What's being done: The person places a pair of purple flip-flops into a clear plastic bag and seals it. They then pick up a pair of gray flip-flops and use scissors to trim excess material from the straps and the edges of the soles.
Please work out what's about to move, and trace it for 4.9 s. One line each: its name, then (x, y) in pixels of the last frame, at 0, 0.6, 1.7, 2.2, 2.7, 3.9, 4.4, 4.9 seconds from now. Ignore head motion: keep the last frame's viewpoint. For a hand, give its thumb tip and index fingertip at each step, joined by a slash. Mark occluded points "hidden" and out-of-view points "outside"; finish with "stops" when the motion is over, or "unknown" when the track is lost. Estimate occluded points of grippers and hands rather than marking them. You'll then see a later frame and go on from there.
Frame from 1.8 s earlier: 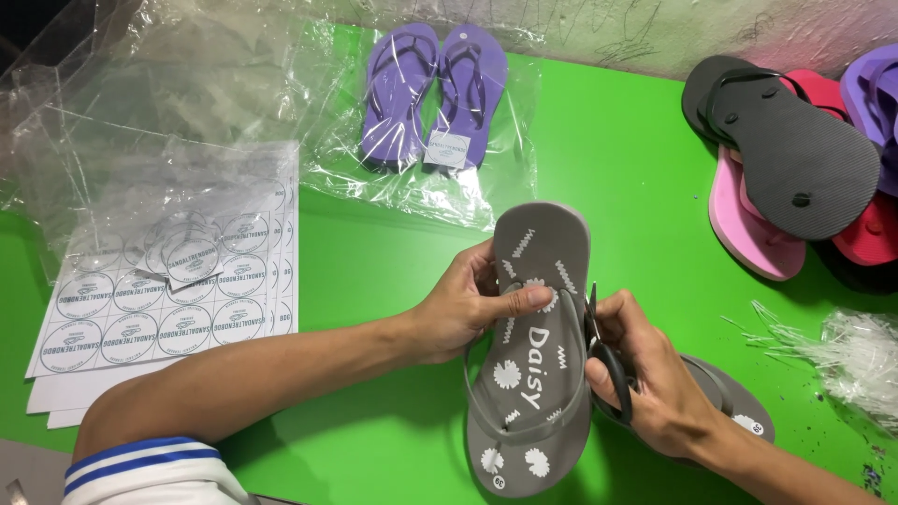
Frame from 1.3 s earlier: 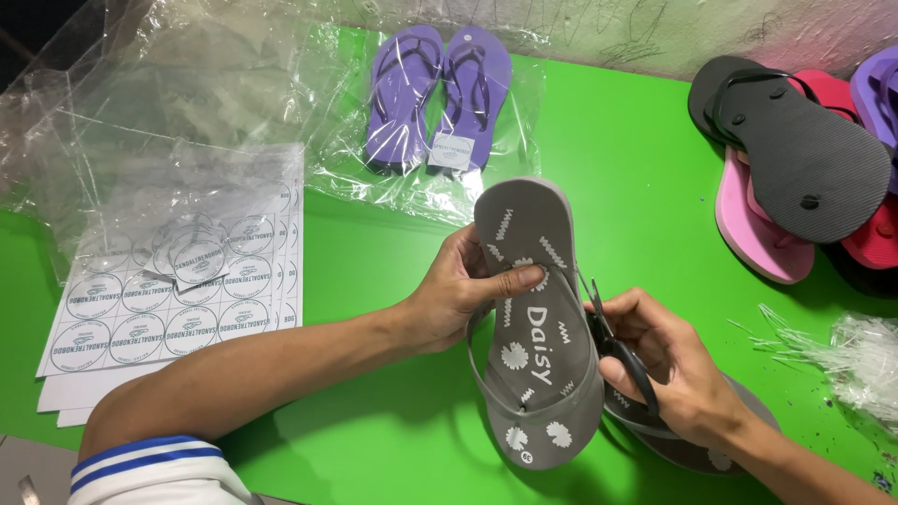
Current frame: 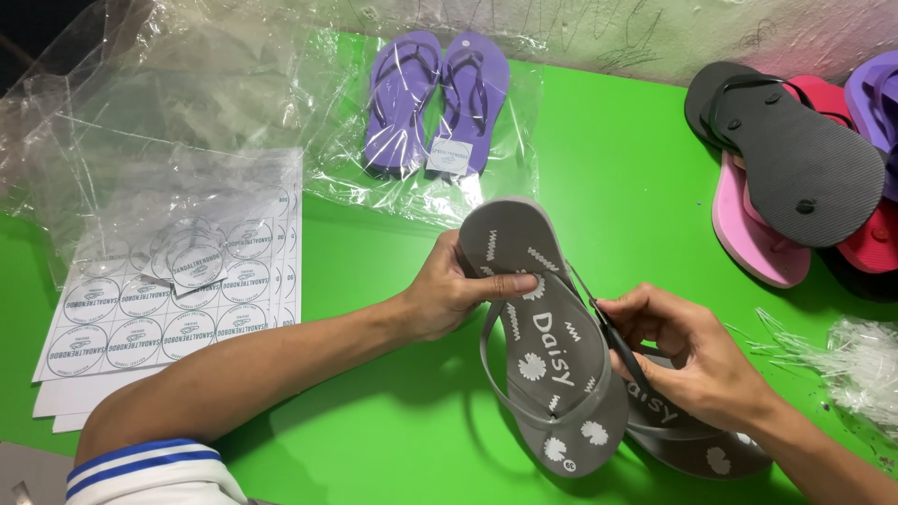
gray Daisy flip-flop: (544, 338) (547, 337) (552, 342) (552, 348) (548, 353) (548, 370) stops
black-handled scissors: (608, 327) (612, 328) (612, 338) (611, 341) (609, 350) (604, 325) stops
left hand: (531, 289)/(535, 250) (527, 288)/(531, 248) (529, 294)/(535, 255) (532, 300)/(535, 263) (532, 300)/(534, 262) (530, 311)/(543, 280) stops
right hand: (606, 357)/(595, 319) (634, 358)/(602, 320) (625, 363)/(602, 331) (630, 373)/(608, 343) (614, 376)/(599, 348) (618, 365)/(612, 304) (610, 363)/(617, 319) (616, 353)/(610, 313)

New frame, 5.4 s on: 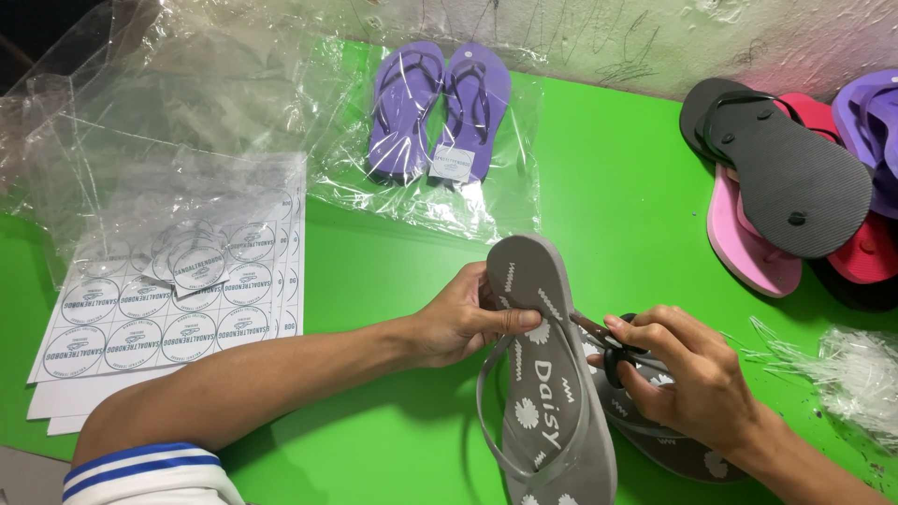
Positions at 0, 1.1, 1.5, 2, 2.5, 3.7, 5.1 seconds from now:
gray Daisy flip-flop: (547, 376) (528, 394) (500, 376) (480, 387) (471, 398) (467, 399) (465, 405)
left hand: (534, 321)/(543, 292) (534, 341)/(553, 317) (530, 301)/(551, 259) (532, 313)/(564, 295) (538, 330)/(566, 319) (538, 338)/(567, 328) (537, 342)/(564, 331)
right hand: (619, 355)/(615, 325) (615, 360)/(606, 331) (616, 367)/(628, 307) (632, 332)/(629, 307) (633, 327)/(623, 323) (637, 339)/(626, 335) (642, 347)/(621, 349)

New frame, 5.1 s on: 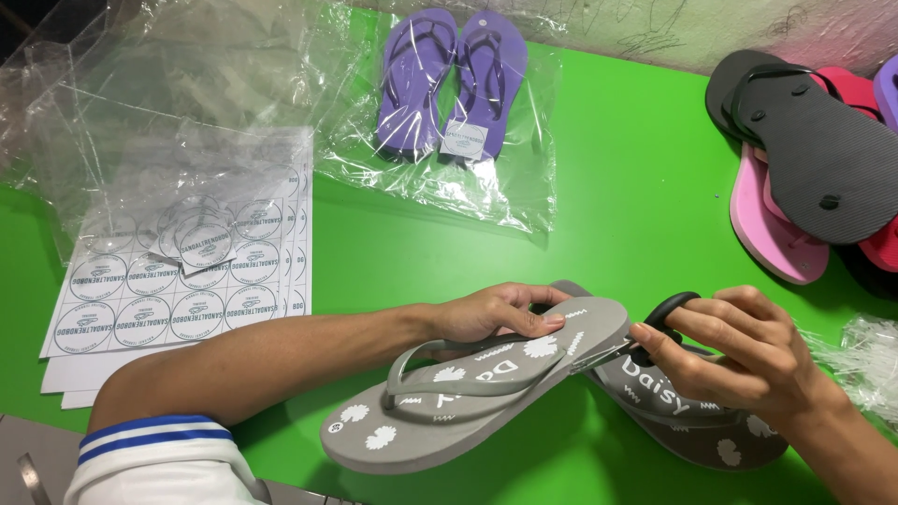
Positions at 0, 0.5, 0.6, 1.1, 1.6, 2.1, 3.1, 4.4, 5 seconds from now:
gray Daisy flip-flop: (476, 387) (478, 386) (477, 387) (477, 388) (477, 387) (478, 388) (526, 365) (603, 325) (600, 287)
black-handled scissors: (634, 342) (633, 343) (634, 343) (634, 348) (632, 342) (633, 344) (658, 279) (777, 242) (779, 218)
left hand: (550, 326)/(578, 315) (550, 326)/(577, 313) (550, 325)/(576, 313) (551, 327)/(578, 315) (553, 322)/(579, 315) (551, 325)/(577, 312) (558, 288)/(565, 276) (561, 330)/(598, 348) (548, 286)/(560, 244)
right hand: (661, 333)/(639, 335) (656, 333)/(638, 339) (648, 335)/(639, 341) (654, 336)/(638, 341) (656, 340)/(635, 338) (655, 331)/(637, 337) (637, 313)/(662, 258) (702, 289)/(745, 235) (761, 249)/(750, 220)

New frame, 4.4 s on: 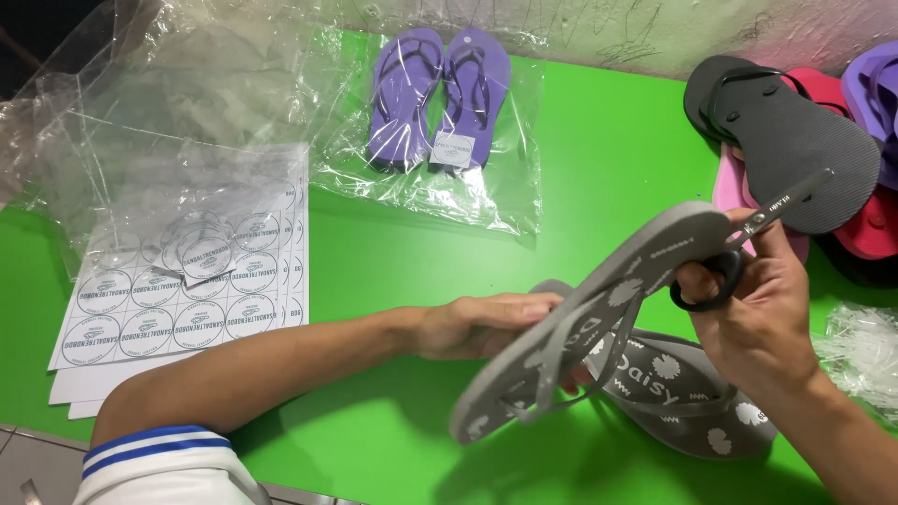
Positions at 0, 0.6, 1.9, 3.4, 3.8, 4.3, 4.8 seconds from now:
gray Daisy flip-flop: (586, 317) (583, 282) (584, 181) (533, 201) (521, 214) (490, 227) (486, 230)
black-handled scissors: (747, 231) (748, 208) (791, 193) (713, 275) (710, 278) (628, 309) (632, 295)
left hand: (543, 321)/(581, 339) (531, 281)/(542, 242) (485, 213)/(490, 185) (408, 151)/(485, 130) (388, 200)/(523, 189) (530, 280)/(540, 258) (528, 287)/(543, 258)
right hand: (680, 279)/(717, 226) (732, 239)/(723, 213) (743, 215)/(777, 186) (657, 282)/(702, 268) (654, 288)/(694, 270) (604, 344)/(638, 299) (639, 328)/(653, 289)

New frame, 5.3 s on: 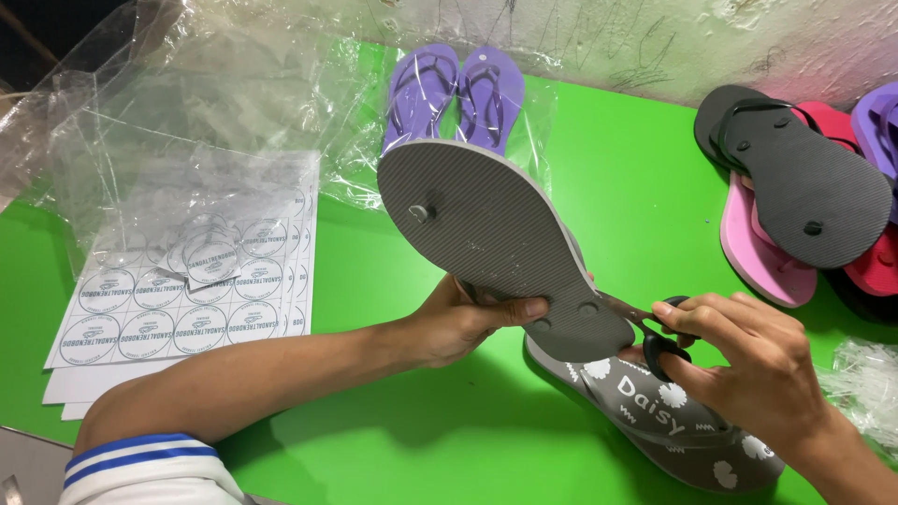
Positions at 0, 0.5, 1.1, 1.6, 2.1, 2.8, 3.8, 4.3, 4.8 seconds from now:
right hand: (650, 335)/(661, 317) (631, 355)/(662, 327) (634, 360)/(655, 327) (636, 355)/(657, 328) (642, 362)/(655, 317) (653, 347)/(663, 313) (649, 349)/(664, 317) stops

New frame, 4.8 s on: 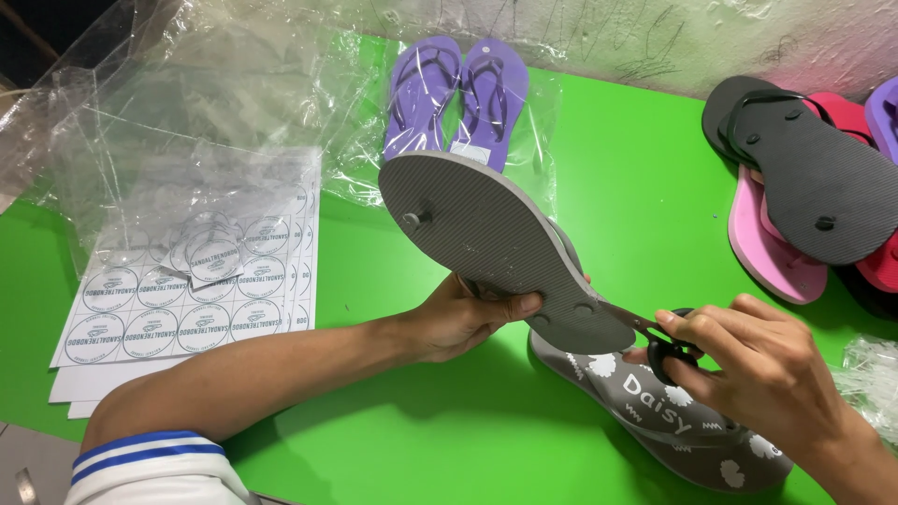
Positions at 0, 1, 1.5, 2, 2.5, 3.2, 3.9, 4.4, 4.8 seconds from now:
gray Daisy flip-flop: (501, 251) (506, 256) (492, 252) (489, 330) (487, 303) (491, 285) stops
black-handled scissors: (647, 328) (642, 333) (648, 327) (658, 324) (663, 319) (667, 319) (658, 327) stops
left hand: (534, 305)/(554, 275) (538, 313)/(560, 284) (538, 303)/(551, 273) (538, 336)/(574, 279) (532, 334)/(566, 301) (529, 323)/(533, 336) (532, 328)/(547, 335) (531, 327)/(539, 337) (531, 329)/(549, 330)
right hand: (653, 347)/(664, 320) (629, 382)/(666, 323) (638, 368)/(677, 318) (670, 351)/(685, 309) (686, 331)/(687, 308) (668, 328)/(690, 314) (672, 340)/(679, 318) stops

